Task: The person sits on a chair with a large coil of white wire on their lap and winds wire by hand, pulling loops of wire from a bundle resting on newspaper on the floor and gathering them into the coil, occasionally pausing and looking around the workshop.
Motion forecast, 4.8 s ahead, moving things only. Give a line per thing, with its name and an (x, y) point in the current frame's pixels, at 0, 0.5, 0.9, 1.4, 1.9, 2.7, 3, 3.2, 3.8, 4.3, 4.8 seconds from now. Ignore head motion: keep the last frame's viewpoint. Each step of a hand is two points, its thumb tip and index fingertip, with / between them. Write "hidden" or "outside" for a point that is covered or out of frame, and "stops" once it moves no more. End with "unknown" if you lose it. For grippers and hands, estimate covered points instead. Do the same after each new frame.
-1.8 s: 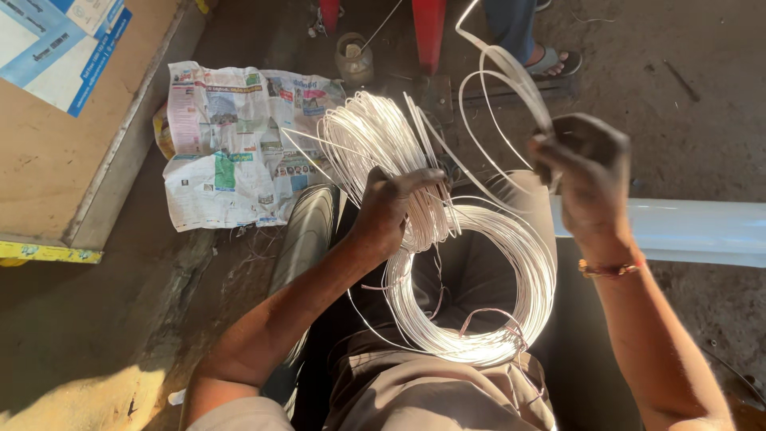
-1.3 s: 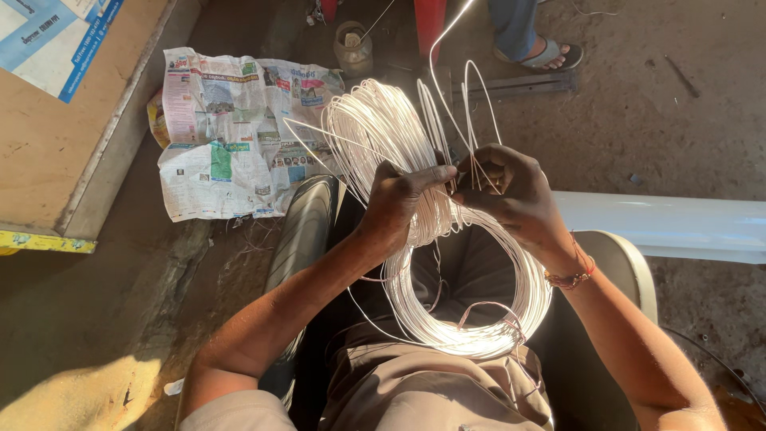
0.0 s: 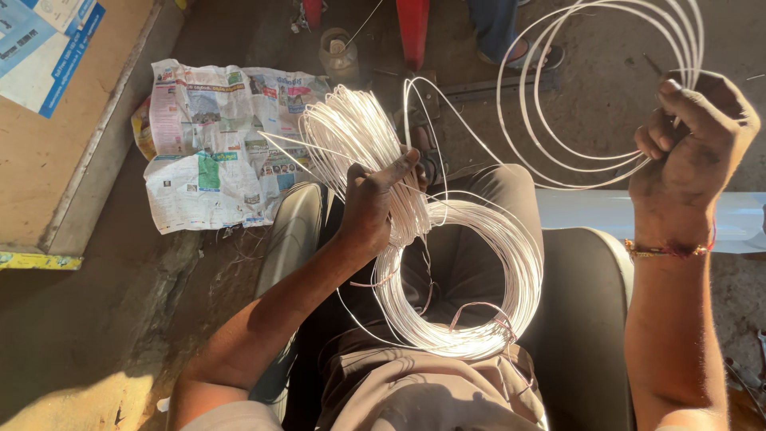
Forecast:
small bunch of white wire loops: (601, 96) (662, 83) (658, 83) (437, 145) (552, 100) (522, 123) (519, 120) (476, 119) (468, 135) (471, 128) (608, 82)
left hand: (412, 155)/(418, 168) (404, 149)/(412, 162) (406, 153)/(418, 161) (417, 166)/(422, 168) (417, 163)/(415, 158) (411, 154)/(419, 162) (411, 160)/(418, 164) (423, 166)/(427, 169) (431, 176)/(436, 173) (423, 171)/(430, 172) (403, 153)/(409, 154)
right hand: (673, 94)/(674, 98) (761, 81)/(762, 85) (749, 74)/(756, 83) (438, 189)/(438, 176) (576, 116)/(582, 120) (559, 114)/(564, 113) (558, 108)/(567, 122) (497, 142)/(507, 146) (475, 144)/(478, 150) (497, 130)/(492, 135) (677, 65)/(653, 87)

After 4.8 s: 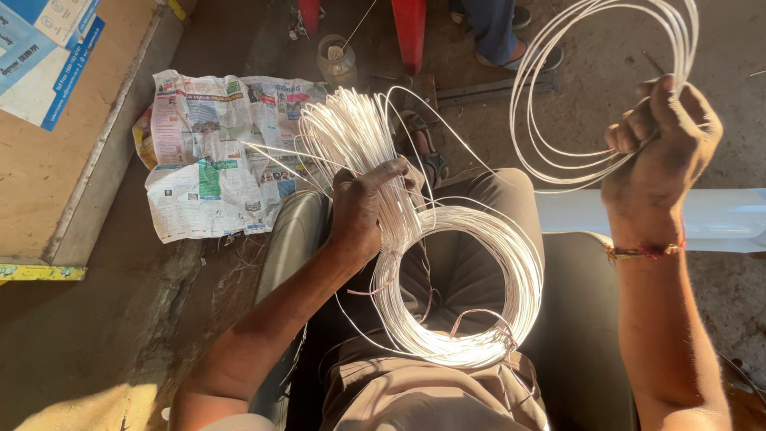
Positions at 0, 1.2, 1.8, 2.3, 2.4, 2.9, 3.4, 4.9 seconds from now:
small bunch of white wire loops: (602, 93) (454, 135) (563, 103) (436, 131) (437, 132) (599, 90) (624, 82) (433, 133)
left hand: (399, 167)/(405, 167) (408, 164)/(419, 162) (401, 162)/(408, 159) (421, 167)/(427, 169) (418, 169)/(423, 169) (395, 164)/(402, 163) (385, 157)/(392, 161) (422, 175)/(428, 174)
right hand: (670, 77)/(647, 98) (476, 158)/(468, 154) (603, 90)/(603, 100) (443, 187)/(445, 170) (438, 188)/(440, 172) (654, 80)/(664, 107) (705, 77)/(694, 97) (438, 186)/(447, 165)

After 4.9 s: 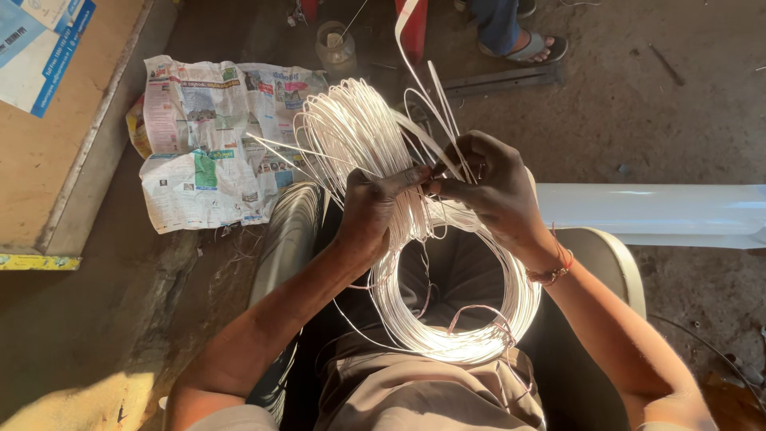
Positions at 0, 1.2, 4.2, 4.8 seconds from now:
loose bundle of white wire: (366, 156) (345, 157) (359, 148) (357, 146)
small bunch of white wire loops: (433, 132) (673, 78) hidden (416, 110)
left hand: (421, 173)/(427, 172) (369, 143)/(375, 152) (383, 158)/(389, 159) (391, 157)/(394, 168)
right hand: (437, 185)/(446, 164) outside unknown

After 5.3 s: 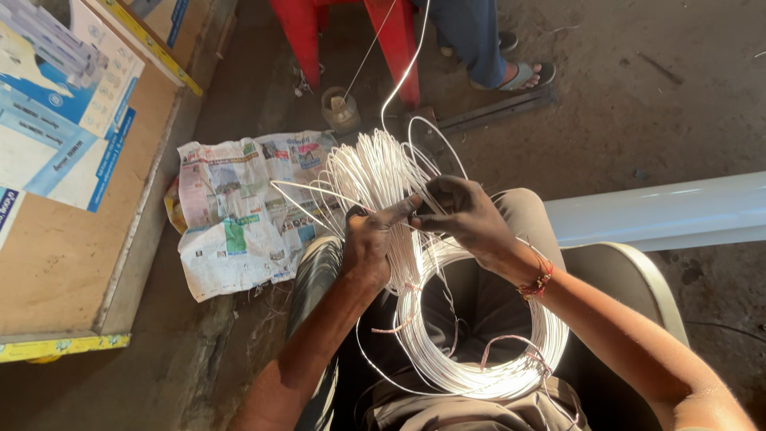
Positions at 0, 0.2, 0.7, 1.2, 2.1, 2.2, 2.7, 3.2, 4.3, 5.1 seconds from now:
loose bundle of white wire: (381, 201) (380, 201) (376, 208) (372, 207) (375, 207) (374, 208) (378, 198) (369, 194) (369, 174) hidden
small bunch of white wire loops: (431, 162) (429, 163) (590, 128) (634, 122) (439, 161) (464, 159) (505, 125) (423, 168) hidden hidden
left hand: (408, 206)/(409, 213) (411, 208)/(408, 216) (389, 200)/(394, 203) (381, 196)/(389, 195) (396, 205)/(400, 204) (396, 204)/(399, 203) (378, 227)/(399, 212) (378, 197)/(378, 187) (377, 143)/(377, 143) unknown
right hand: (415, 223)/(417, 202) (434, 210)/(433, 185) (667, 93)/(666, 100) (705, 102)/(712, 104) (452, 195)/(456, 187) (488, 166)/(492, 172) (514, 143)/(509, 148) (405, 217)/(407, 207) (362, 217)/(359, 199) (577, 160)/(572, 156)

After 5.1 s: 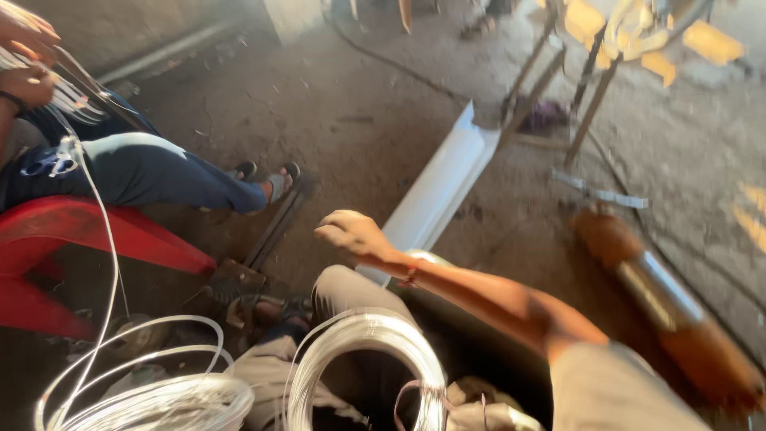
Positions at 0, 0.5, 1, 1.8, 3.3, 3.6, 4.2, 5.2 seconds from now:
right hand: (326, 232)/(324, 230) (365, 225)/(367, 231) (369, 228)/(371, 233) (374, 272)/(378, 264) (386, 189)/(384, 173) (366, 231)/(368, 203) (378, 263)/(384, 253) (379, 267)/(387, 256)

